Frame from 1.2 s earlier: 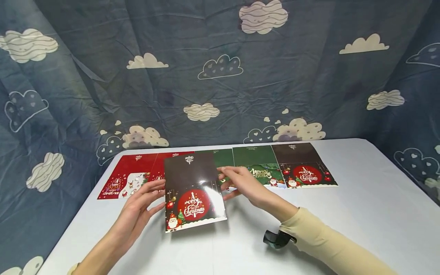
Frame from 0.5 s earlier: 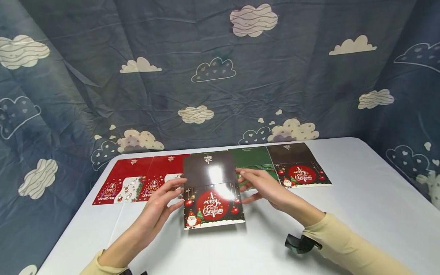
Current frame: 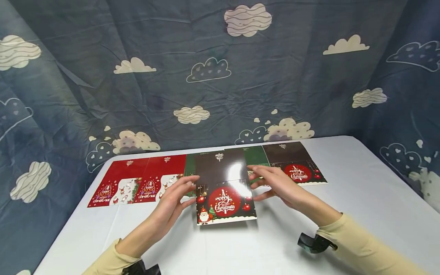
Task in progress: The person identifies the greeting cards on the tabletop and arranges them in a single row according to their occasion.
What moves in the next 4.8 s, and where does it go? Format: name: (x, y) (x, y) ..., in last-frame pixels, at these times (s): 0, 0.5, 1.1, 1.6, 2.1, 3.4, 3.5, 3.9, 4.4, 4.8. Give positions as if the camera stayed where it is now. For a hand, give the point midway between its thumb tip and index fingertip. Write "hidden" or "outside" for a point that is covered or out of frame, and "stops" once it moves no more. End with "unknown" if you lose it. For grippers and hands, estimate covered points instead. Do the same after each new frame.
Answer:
dark brown Christmas card: (224, 185) (243, 179) (272, 174) (295, 168) (313, 160) (337, 148) (338, 148) (343, 151) (338, 158) (337, 159)
left hand: (203, 179) (220, 174) (241, 163) (266, 158) (284, 150) (309, 136) (310, 135) (311, 136) (312, 141) (310, 146)
right hand: (256, 168) (274, 167) (303, 162) (324, 157) (340, 149) (368, 137) (369, 137) (372, 139) (365, 147) (365, 148)

